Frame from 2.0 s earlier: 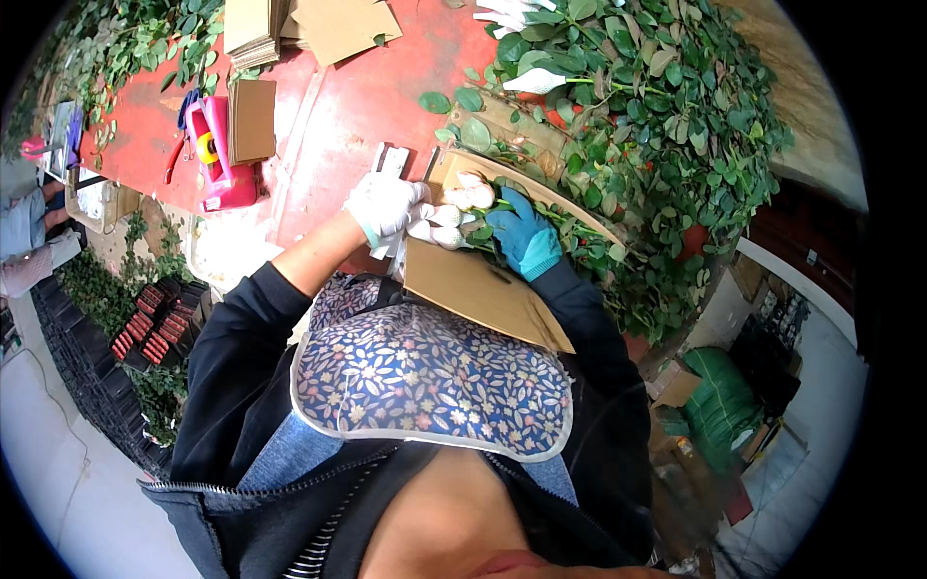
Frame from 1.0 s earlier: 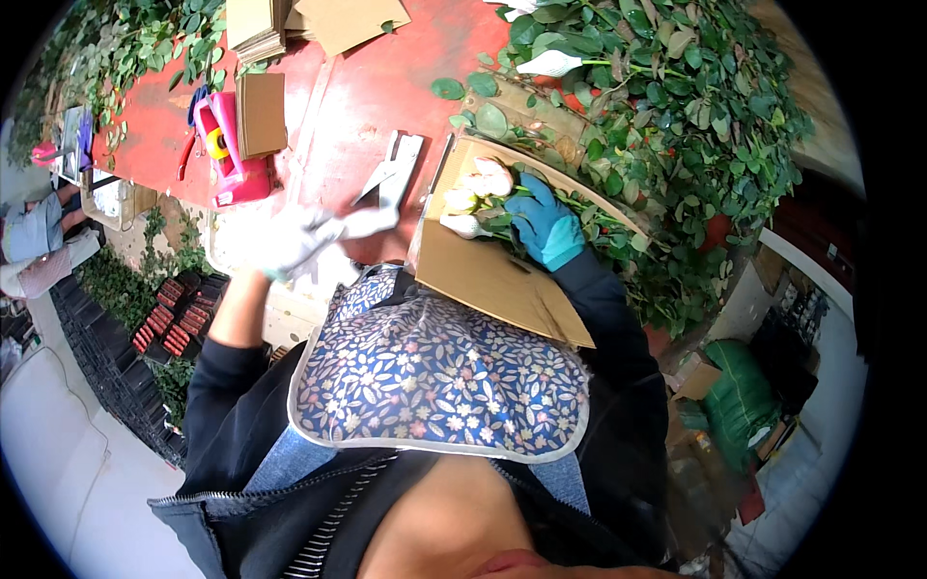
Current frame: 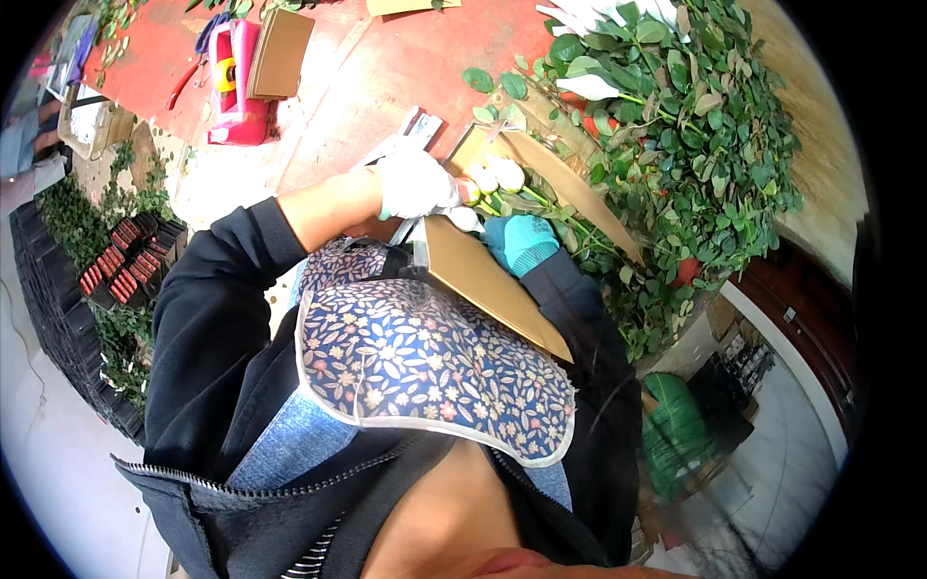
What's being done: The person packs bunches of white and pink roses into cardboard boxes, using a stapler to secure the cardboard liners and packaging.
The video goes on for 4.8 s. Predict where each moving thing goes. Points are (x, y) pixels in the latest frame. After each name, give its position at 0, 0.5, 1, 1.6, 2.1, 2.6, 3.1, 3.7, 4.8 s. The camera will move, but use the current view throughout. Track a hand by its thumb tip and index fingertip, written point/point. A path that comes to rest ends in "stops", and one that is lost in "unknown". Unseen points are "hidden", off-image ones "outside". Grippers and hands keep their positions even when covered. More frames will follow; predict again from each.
bunch of pale pink roses: (519, 198) (515, 203) (515, 202) (508, 204) (508, 195) (505, 193) (506, 200) (502, 209) (487, 204)
white foam net sleeve: (462, 219) (329, 197) hidden hidden hidden hidden hidden hidden hidden
left hand: (451, 196)/(436, 201) (324, 198)/(334, 190) (439, 211)/(462, 222) (448, 200)/(460, 200) (453, 205)/(464, 203) (461, 206)/(478, 195) (459, 202)/(470, 196) (454, 200)/(479, 194) (457, 198)/(483, 186)
right hand: (489, 238)/(496, 235) (484, 240)/(489, 235) (488, 218)/(496, 210) (494, 220)/(499, 222) (505, 200)/(510, 194) (505, 208)/(514, 205) (518, 219)/(517, 207) (499, 176)/(503, 170) (506, 177)/(514, 167)

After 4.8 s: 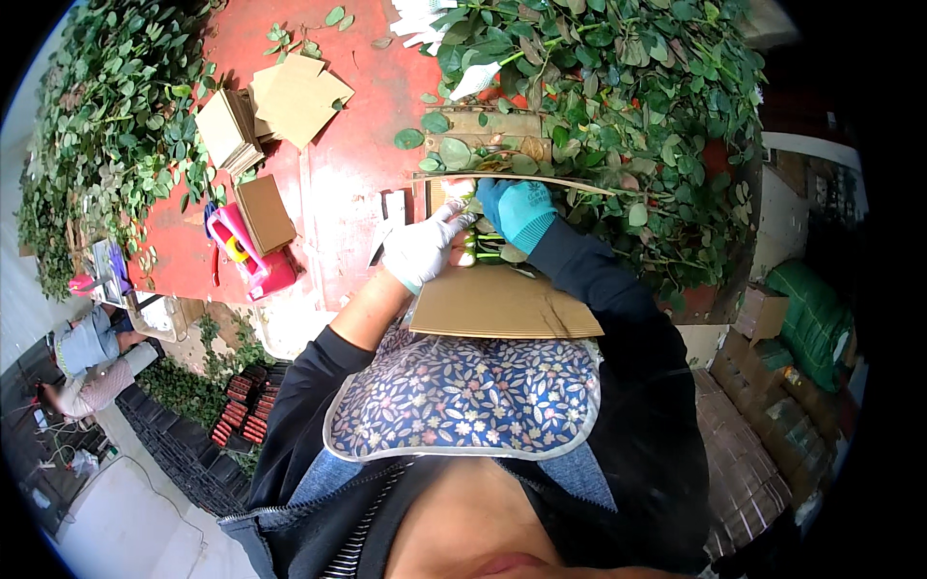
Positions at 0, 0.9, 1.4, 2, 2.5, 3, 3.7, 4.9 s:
bunch of pale pink roses: (485, 232) (483, 239) (484, 231) (508, 194) (508, 194) (508, 194) hidden hidden
long corrugated cardboard sheet: hidden hidden hidden hidden hidden hidden (649, 280) outside
left hand: (458, 242)/(474, 218) (457, 216)/(468, 206) (399, 198)/(400, 173) (322, 122)/(304, 106) (311, 99)/(296, 80) (371, 329)/(355, 320) (429, 360)/(420, 352) (381, 159)/(397, 152)
right hand: (491, 197)/(494, 184) (482, 204)/(479, 179) (490, 201)/(478, 169) (722, 264)/(711, 236) (634, 329)/(630, 323) (615, 281)/(632, 274) (648, 278)/(648, 272) (608, 95)/(598, 86)

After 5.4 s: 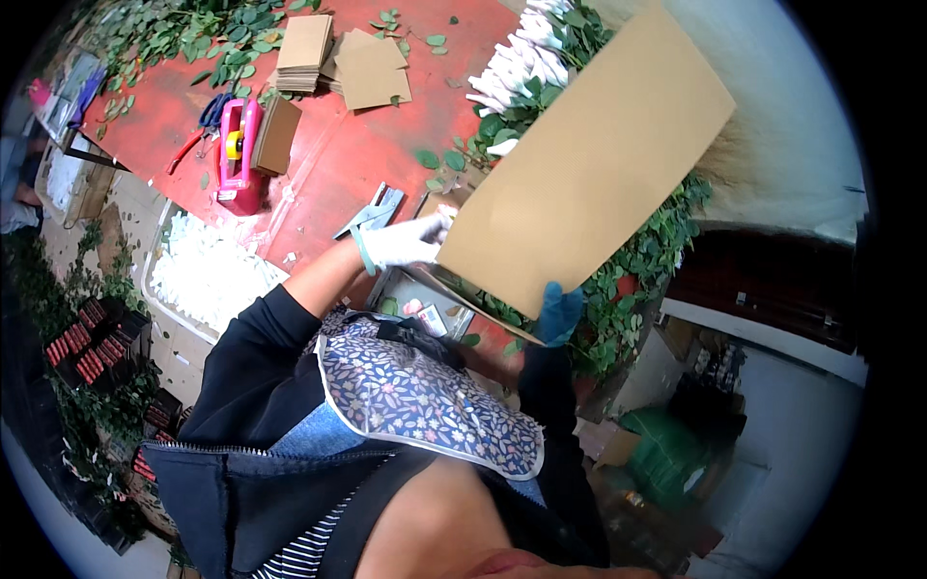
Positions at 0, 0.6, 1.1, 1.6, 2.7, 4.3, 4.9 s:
long corrugated cardboard sheet: (591, 181) (575, 209) (506, 207) (504, 211) (518, 204) (516, 212) (501, 194)
small cardboard square: (375, 75) (375, 75) (375, 75) (375, 75) (447, 250) (441, 250) (423, 264)
left hand: (445, 254)/(453, 238) (439, 249)/(424, 252) (424, 263)/(403, 257) (374, 116)/(357, 96) (429, 268)/(426, 264) (398, 268)/(393, 252) (414, 256)/(432, 231)
right hand: (556, 280)/(559, 258) (604, 308)/(607, 295) (460, 278)/(467, 227) (448, 288)/(454, 235) (466, 289)/(470, 253) (446, 291)/(444, 247) (484, 256)/(494, 215)

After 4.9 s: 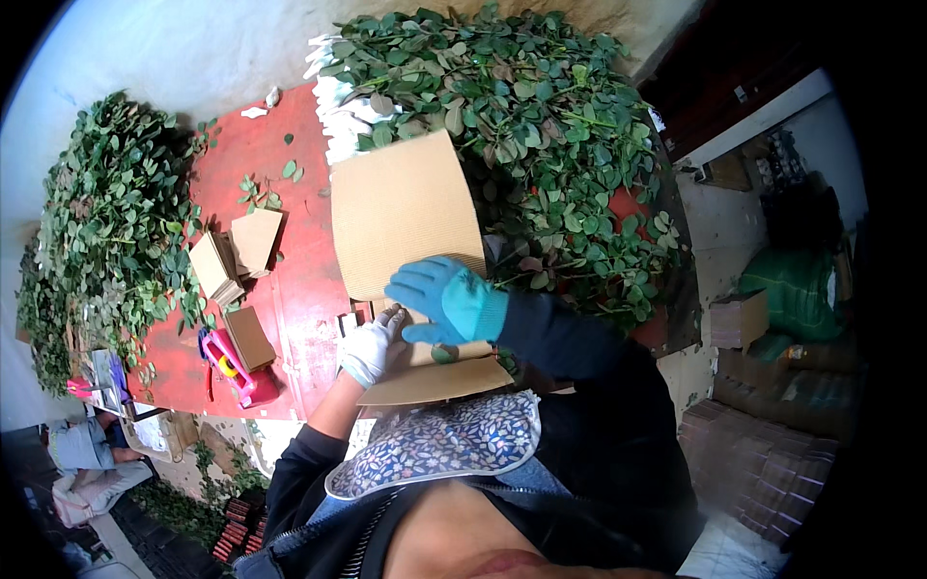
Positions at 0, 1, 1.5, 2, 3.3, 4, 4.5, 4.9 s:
long corrugated cardboard sheet: (410, 253) (410, 278) (413, 276) (419, 278) (413, 285) (424, 281) (427, 289) (424, 280)
rose with white net sleeve: hidden (388, 219) (388, 219) outside hidden hidden hidden hidden
bunch of net-sleeved roses: hidden hidden hidden hidden (378, 56) outside (383, 209) hidden
right hand: (410, 335)/(395, 295) (412, 274)/(415, 278) (449, 175)/(423, 152) (483, 31)/(466, 18) (430, 46)/(423, 35) outside (436, 152)/(408, 146) (440, 63)/(404, 41)

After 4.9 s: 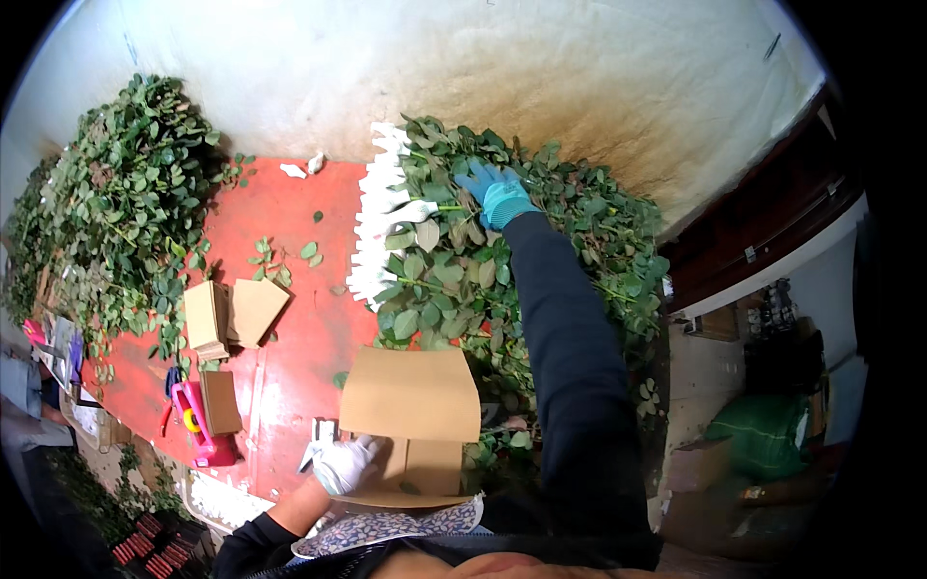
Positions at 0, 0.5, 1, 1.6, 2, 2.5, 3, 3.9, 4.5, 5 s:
long corrugated cardboard sheet: (410, 408) (407, 407) (410, 401) (406, 406) (410, 413) (411, 415) (409, 411) (408, 411) (412, 427) (409, 413)
bunch of net-sleeved roses: (442, 188) (483, 185) (828, 388) (574, 130) (425, 119) (455, 160) stops
rose with white net sleeve: hidden hidden hidden hidden hidden (412, 200) (444, 104) (384, 306) (368, 373) (367, 373)
rose with white net sleeve: hidden hidden hidden hidden hidden hidden hidden hidden (380, 319) (396, 335)
right hand: (487, 202)/(461, 170) (544, 189)/(535, 175) (803, 329)/(802, 312) (634, 172)/(628, 155) (485, 130)/(472, 108) (472, 198)/(476, 188) (566, 173)/(551, 155) (459, 318)/(456, 279) (461, 376)/(458, 364) (493, 359)/(481, 333)

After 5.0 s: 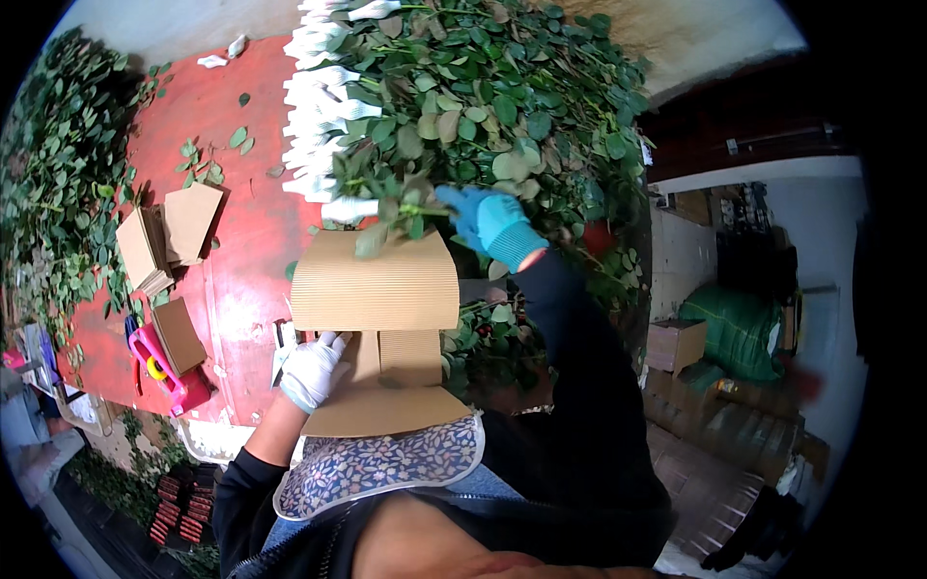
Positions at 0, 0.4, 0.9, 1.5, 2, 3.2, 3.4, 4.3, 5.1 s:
rose with white net sleeve: (350, 210) (409, 140) (357, 266) hidden hidden hidden hidden hidden hidden
small bunch of net-sleeved roses: hidden hidden hidden (364, 227) (412, 179) (376, 186) (389, 204) (391, 118) (490, 100)
right hand: (464, 225)/(448, 196) (510, 186)/(505, 163) (447, 256)/(441, 242) (430, 215)/(423, 205) (498, 205)/(486, 171) (447, 195)/(438, 177) (457, 213)/(442, 169) (444, 163)/(430, 117) (542, 126)/(531, 114)

